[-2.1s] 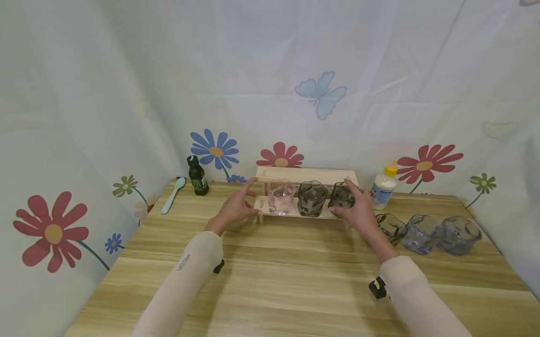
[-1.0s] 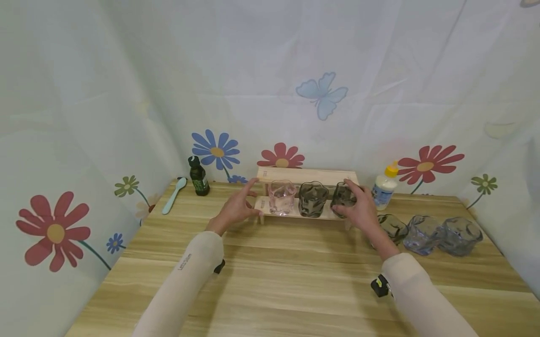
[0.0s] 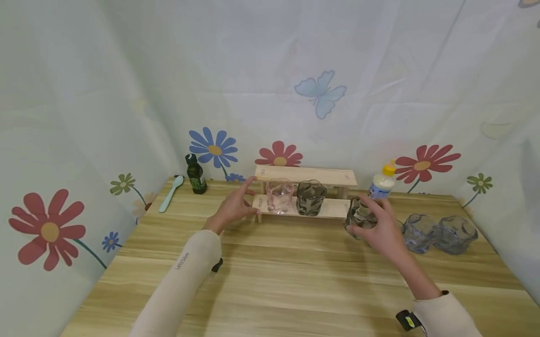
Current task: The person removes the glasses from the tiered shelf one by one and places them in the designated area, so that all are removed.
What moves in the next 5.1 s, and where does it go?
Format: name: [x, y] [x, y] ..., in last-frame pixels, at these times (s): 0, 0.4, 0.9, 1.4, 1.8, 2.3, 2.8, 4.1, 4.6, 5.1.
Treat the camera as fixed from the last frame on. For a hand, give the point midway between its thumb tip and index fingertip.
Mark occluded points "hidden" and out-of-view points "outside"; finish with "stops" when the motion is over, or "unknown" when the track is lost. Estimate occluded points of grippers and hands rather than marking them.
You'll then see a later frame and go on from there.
dark smoky glass tumbler: [361, 217] [373, 231] [383, 243] [388, 257] [390, 259] [390, 258] [390, 258] [403, 259] stops
right hand: [346, 209] [356, 224] [364, 240] [370, 249] [374, 251] [374, 253] [375, 247] [309, 195] [298, 192] [297, 192]

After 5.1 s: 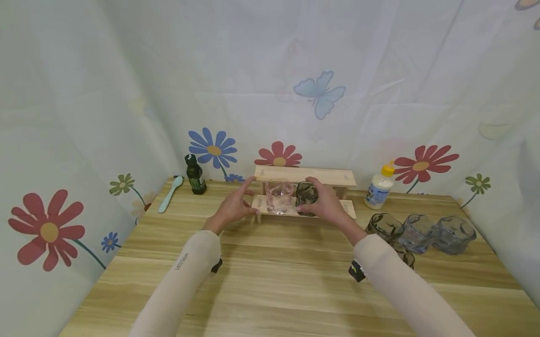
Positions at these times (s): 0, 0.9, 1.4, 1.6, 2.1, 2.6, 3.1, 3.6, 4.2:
dark smoky glass tumbler: [308, 198] [308, 199] [314, 202] [319, 201] [333, 202] [351, 206] [377, 213] [410, 225] [441, 247]
right hand: [296, 192] [296, 194] [302, 196] [307, 196] [321, 197] [338, 200] [362, 205] [393, 217] [421, 236]

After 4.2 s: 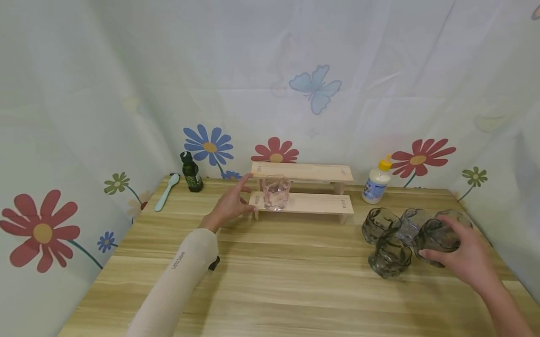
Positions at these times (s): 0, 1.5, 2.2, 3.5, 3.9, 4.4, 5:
dark smoky glass tumbler: [438, 242] [427, 254] [431, 258] stops
right hand: [418, 230] [413, 245] [395, 213] [276, 189] [268, 187] [264, 188] [265, 190]

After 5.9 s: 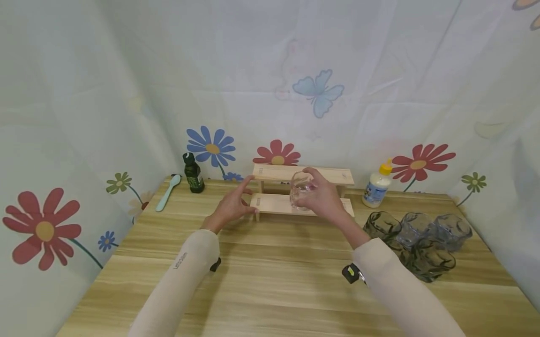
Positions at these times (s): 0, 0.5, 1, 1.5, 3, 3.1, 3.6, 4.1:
clear pink glass tumbler: [304, 190] [344, 192] [398, 202] [446, 222] [469, 260] stops
right hand: [292, 185] [332, 186] [385, 194] [431, 210] [456, 248] stops

